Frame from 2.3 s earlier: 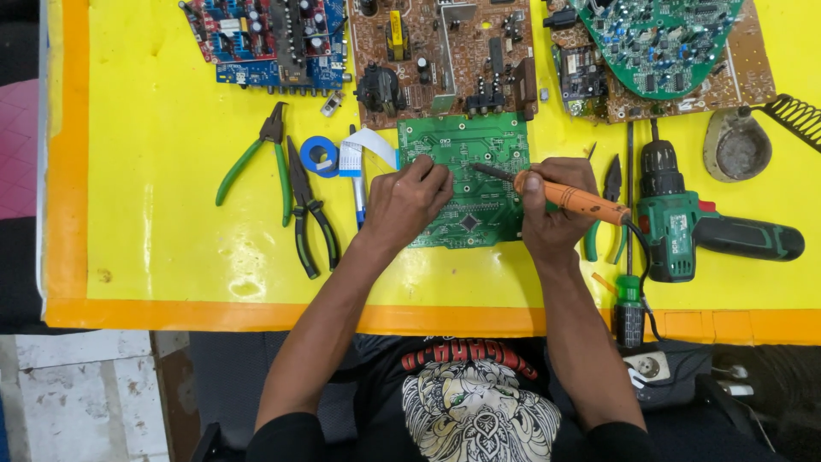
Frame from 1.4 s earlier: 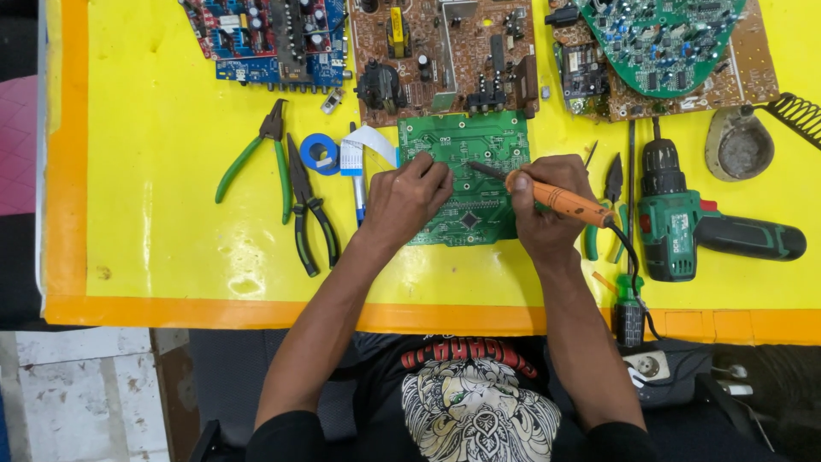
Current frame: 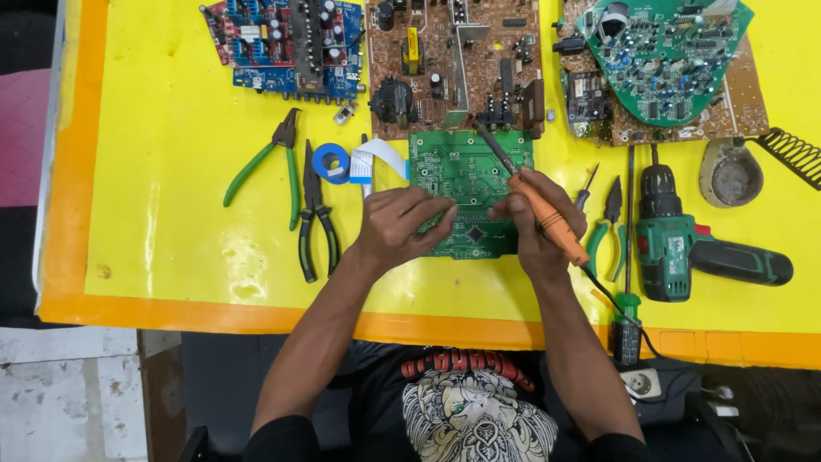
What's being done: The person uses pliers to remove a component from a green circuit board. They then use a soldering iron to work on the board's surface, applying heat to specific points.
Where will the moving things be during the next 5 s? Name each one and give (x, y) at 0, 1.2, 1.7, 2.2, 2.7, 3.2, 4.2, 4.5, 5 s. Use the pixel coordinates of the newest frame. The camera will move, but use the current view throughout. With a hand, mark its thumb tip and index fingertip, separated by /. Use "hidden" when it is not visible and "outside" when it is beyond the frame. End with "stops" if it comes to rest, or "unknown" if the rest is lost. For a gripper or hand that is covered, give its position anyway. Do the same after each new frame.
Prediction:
orange-handled soldering iron: (532, 196) (553, 199) (551, 216) (542, 212) (534, 210) (547, 217) (545, 234) (543, 235) (538, 235)
thin solder wire: (471, 205) (448, 194) (450, 197) (444, 197) (441, 192) (441, 181) (437, 187) stops
left hand: (455, 205)/(454, 205) (441, 195)/(438, 198) (438, 202)/(433, 208) (426, 198)/(422, 204) (429, 194)/(424, 200) (426, 188)/(423, 193) (422, 193)/(417, 201) stops
right hand: (514, 200)/(521, 171) (542, 200)/(545, 170) (545, 215)/(542, 199) (525, 206)/(528, 200) (508, 206)/(516, 198) (545, 213)/(549, 207) (543, 234)/(541, 227) stops

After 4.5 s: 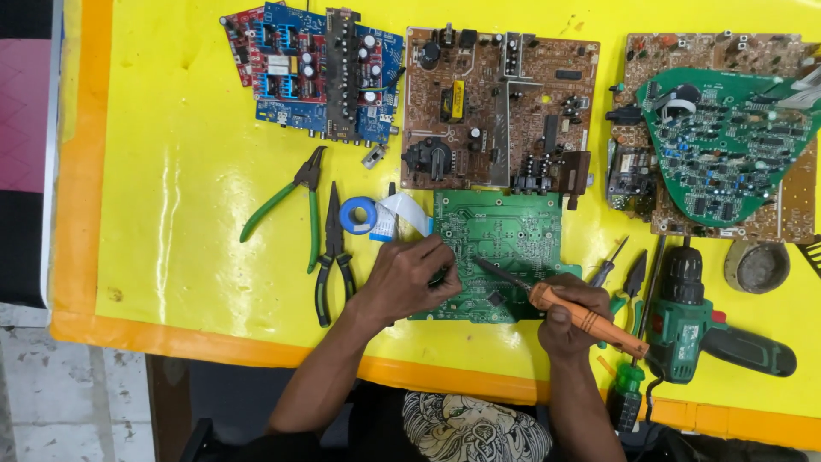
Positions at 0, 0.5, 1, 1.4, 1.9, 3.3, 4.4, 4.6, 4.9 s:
right hand: (561, 306)/(559, 295) (556, 304)/(557, 294) (556, 304)/(556, 295) (544, 302)/(549, 295) stops

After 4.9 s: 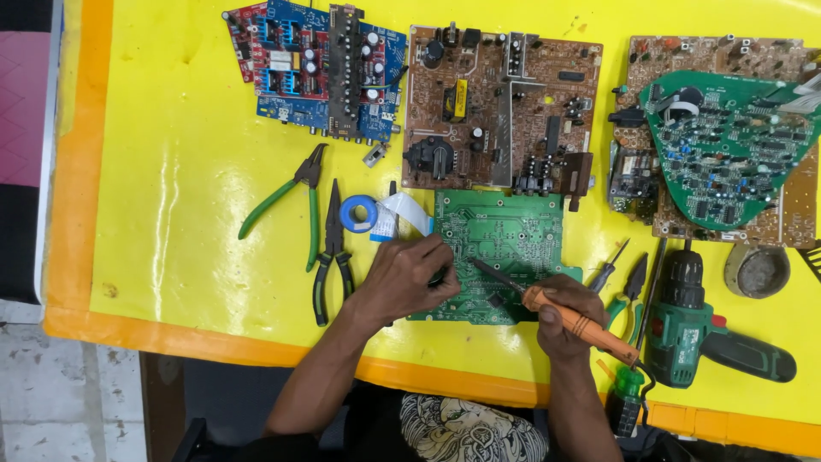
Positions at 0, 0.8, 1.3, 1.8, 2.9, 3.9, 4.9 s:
orange-handled soldering iron: (555, 311) (550, 312) (570, 297) (562, 301) (590, 290) (550, 286) (559, 279)
thin solder wire: (462, 259) (460, 256) (462, 257) (463, 256) (463, 254) (486, 277) (489, 281)
left hand: (446, 265)/(440, 272) (445, 265)/(440, 271) (447, 267)/(440, 272) (448, 266)/(441, 271) (450, 257)/(447, 262) (471, 283)/(466, 279) (469, 283)/(465, 281)
right hand: (548, 305)/(551, 296) (540, 305)/(546, 299) (569, 290)/(565, 285) (557, 291)/(557, 288) (596, 287)/(588, 275) (530, 298)/(543, 271) (544, 289)/(557, 264)

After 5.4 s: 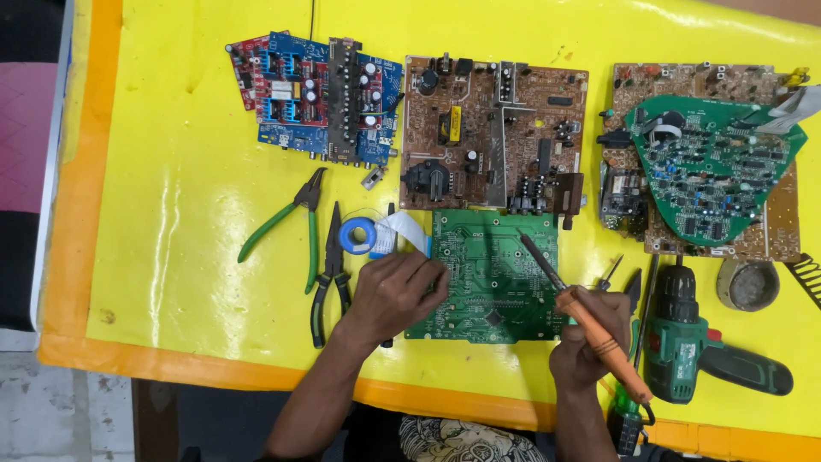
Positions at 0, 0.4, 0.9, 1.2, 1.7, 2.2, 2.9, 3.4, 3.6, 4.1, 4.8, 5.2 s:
orange-handled soldering iron: (581, 316) (548, 322) (539, 319) (538, 320) (537, 323) (529, 320) (528, 322) stops
right hand: (577, 328)/(577, 294) (543, 322)/(538, 299) (532, 320)/(533, 298) (529, 322)/(531, 298) (528, 325)/(530, 301) (522, 322)/(524, 300) (519, 322)/(521, 300) (518, 323)/(520, 302) (517, 324)/(520, 302) stops

